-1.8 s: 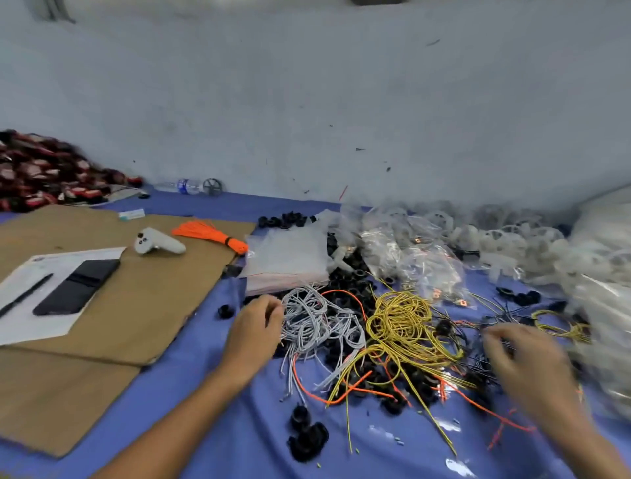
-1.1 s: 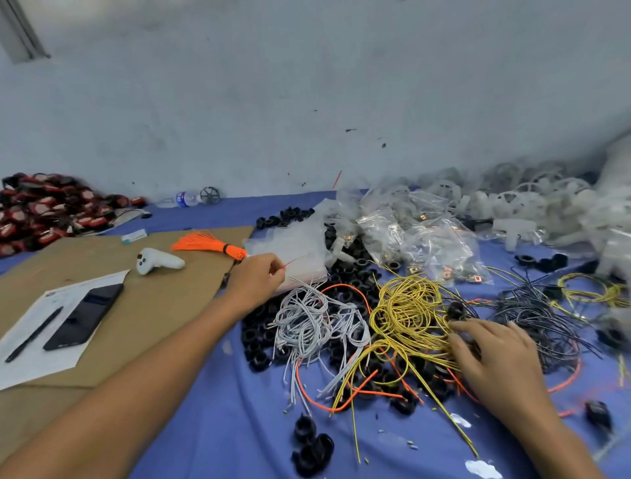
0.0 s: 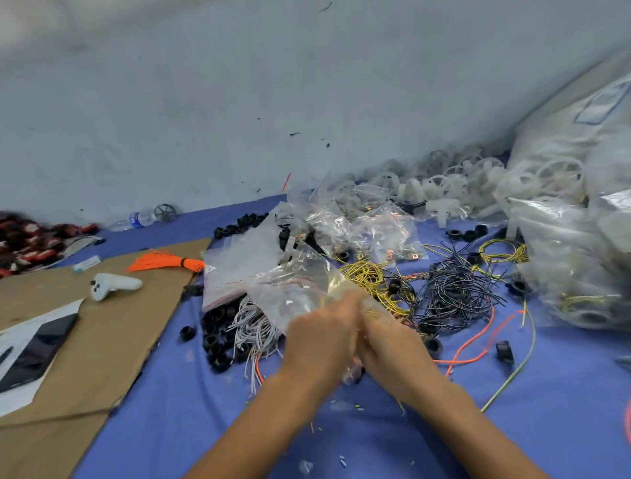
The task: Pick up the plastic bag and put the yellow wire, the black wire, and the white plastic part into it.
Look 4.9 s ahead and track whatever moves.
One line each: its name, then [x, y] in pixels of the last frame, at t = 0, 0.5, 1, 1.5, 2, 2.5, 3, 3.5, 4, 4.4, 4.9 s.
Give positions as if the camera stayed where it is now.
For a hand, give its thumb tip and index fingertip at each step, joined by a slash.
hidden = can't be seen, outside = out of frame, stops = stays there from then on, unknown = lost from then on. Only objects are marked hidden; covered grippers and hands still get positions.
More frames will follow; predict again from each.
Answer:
clear zip bag with red strip: [299, 290] [314, 296] [334, 305] [210, 297] [198, 303] [196, 307] [244, 313] [163, 278] [107, 301] [117, 316] [153, 312]
coiled yellow wire: hidden hidden hidden [346, 288] [363, 275] [303, 294] [246, 313] [191, 330] [132, 352] [135, 367] [153, 363]
coiled white wire: hidden hidden hidden hidden hidden hidden hidden hidden hidden [264, 297] [317, 270]

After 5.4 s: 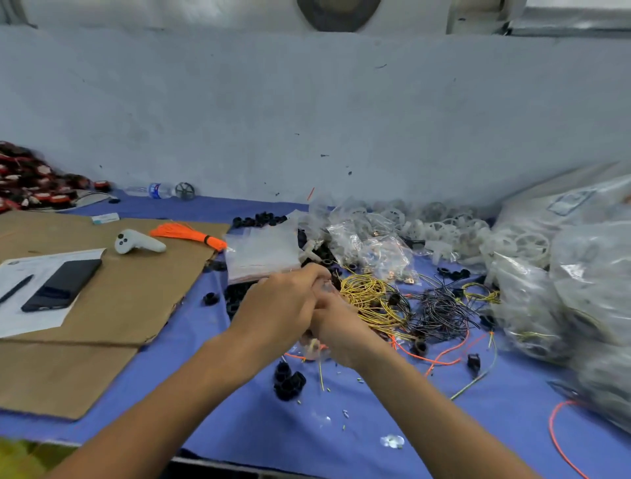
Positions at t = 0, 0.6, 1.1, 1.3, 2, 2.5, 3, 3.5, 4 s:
clear zip bag with red strip: [314, 341] [282, 280] [283, 290] [281, 290] [340, 327] [330, 320] [271, 315] [318, 333] [296, 297]
coiled yellow wire: [238, 313] [256, 324] [262, 319] [262, 319] hidden hidden hidden hidden [267, 333]
coiled white wire: [322, 286] [273, 313] [287, 295] [286, 296] hidden hidden hidden hidden [299, 304]
coiled black wire: hidden hidden [439, 312] [443, 306] [373, 277] [341, 326] hidden hidden hidden
left hand: [319, 279]/[330, 269] [270, 249]/[283, 249] [271, 237]/[283, 238] [269, 237]/[280, 238] [340, 272]/[337, 292] [314, 292]/[326, 280] [336, 317]/[351, 309] [303, 282]/[314, 285] [285, 250]/[285, 260]
right hand: [308, 318]/[296, 319] [297, 307]/[274, 303] [457, 331]/[459, 330] [460, 312]/[459, 315] [390, 274]/[386, 272] [357, 317]/[343, 310] [324, 332]/[307, 324] [318, 308]/[308, 317] [307, 383]/[292, 370]

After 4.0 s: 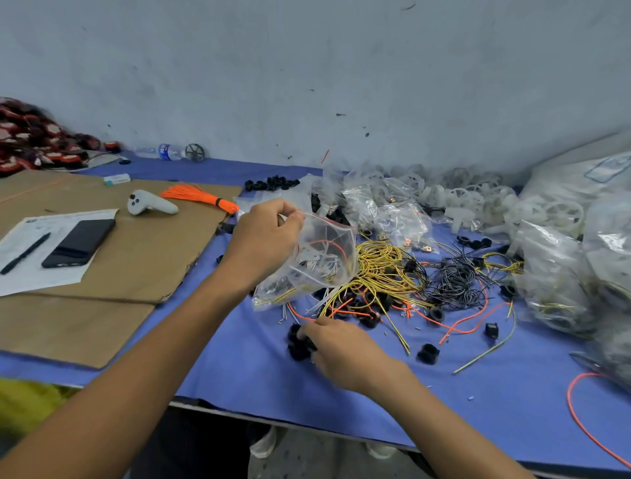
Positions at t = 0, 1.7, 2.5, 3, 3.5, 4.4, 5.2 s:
clear zip bag with red strip: [311, 259] hidden hidden [342, 313] [343, 325] [337, 282] [301, 223]
white plastic wheel parts: hidden [465, 205] [426, 254] [372, 323] [370, 319] hidden [302, 227]

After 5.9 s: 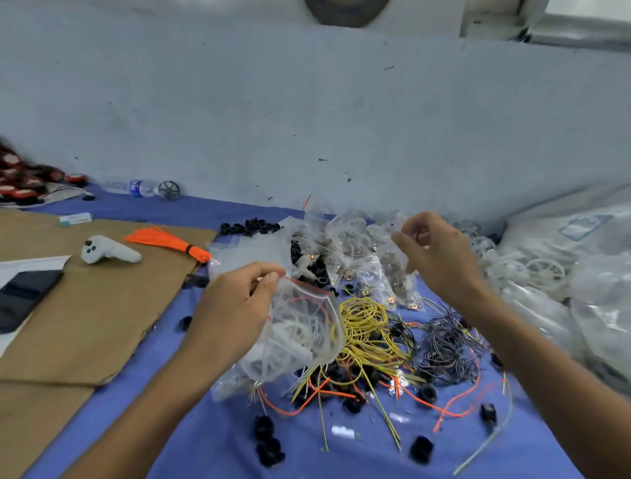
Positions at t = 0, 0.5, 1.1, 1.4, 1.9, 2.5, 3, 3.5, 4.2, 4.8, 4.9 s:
clear zip bag with red strip: [291, 336] [261, 364] [261, 358] [293, 339] [355, 376] [360, 402] [357, 403] stops
coiled yellow wire: hidden hidden hidden hidden [367, 450] [360, 471] [362, 469] [361, 466] [358, 466] stops
white plastic wheel parts: [279, 348] [257, 371] [248, 380] [304, 366] [354, 405] [356, 424] [355, 429] [355, 421] [349, 425] stops
left hand: [274, 272]/[288, 275] [284, 270]/[298, 277] [252, 319]/[258, 295] [244, 267]/[237, 273] [306, 311]/[306, 309] [316, 313]/[321, 318] [316, 314]/[317, 314] [329, 317]/[332, 319] [336, 318]/[337, 317] [341, 324]/[335, 315] [365, 321]/[356, 306]
right hand: [394, 233]/[404, 236] [297, 329]/[278, 328] [319, 299]/[313, 313] [342, 262]/[327, 266] [413, 306]/[405, 298] [321, 315]/[321, 302] [333, 313]/[345, 317] [342, 314]/[346, 310] [360, 313]/[360, 307] [394, 309]/[399, 314] [387, 314]/[390, 318]

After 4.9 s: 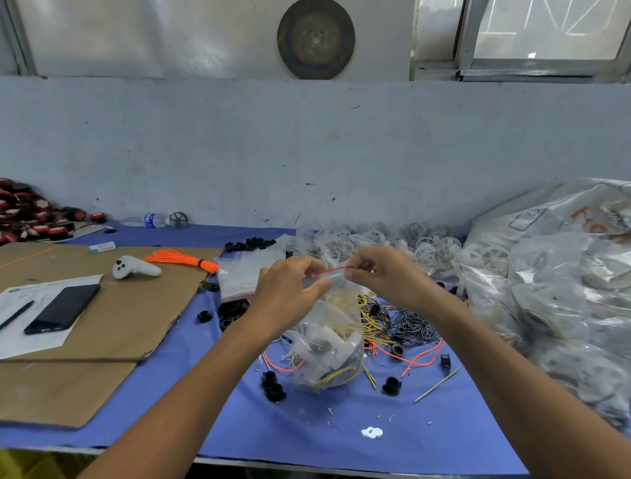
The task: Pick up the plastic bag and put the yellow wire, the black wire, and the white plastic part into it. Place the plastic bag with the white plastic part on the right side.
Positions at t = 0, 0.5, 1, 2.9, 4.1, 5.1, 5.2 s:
left hand: [331, 277]/[326, 270] [342, 275]/[338, 277] [300, 285]/[300, 288] unknown
right hand: [346, 272]/[348, 275] [348, 272]/[348, 279] [364, 273]/[366, 279] unknown

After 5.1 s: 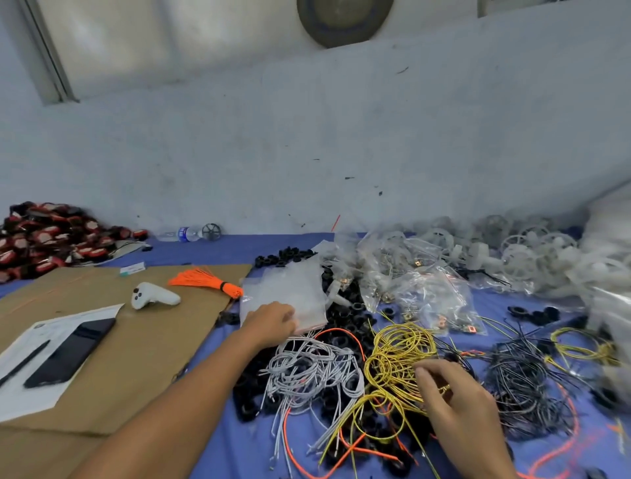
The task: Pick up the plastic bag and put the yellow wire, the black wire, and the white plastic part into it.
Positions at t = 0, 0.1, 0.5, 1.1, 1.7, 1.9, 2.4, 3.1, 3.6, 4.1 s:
clear zip bag with red strip: [286, 294] [285, 295] [286, 295] [332, 335] [340, 355] [367, 355] [375, 352] [385, 330] [397, 341] [405, 343]
left hand: [292, 323]/[292, 319] [293, 319]/[292, 313] [287, 316]/[284, 327] [389, 369]/[391, 366] [391, 378]/[399, 372] [353, 329]/[361, 327] [385, 348]/[387, 343] [415, 349]/[417, 331] [316, 357]/[315, 349] [323, 336]/[320, 338]
right hand: [418, 377]/[410, 371] [418, 377]/[410, 373] [418, 374]/[411, 373] [393, 380]/[385, 363] [376, 412]/[396, 378] [410, 378]/[429, 379] [393, 390]/[381, 361] [407, 384]/[410, 347] [411, 372]/[408, 364] [430, 371]/[424, 361]

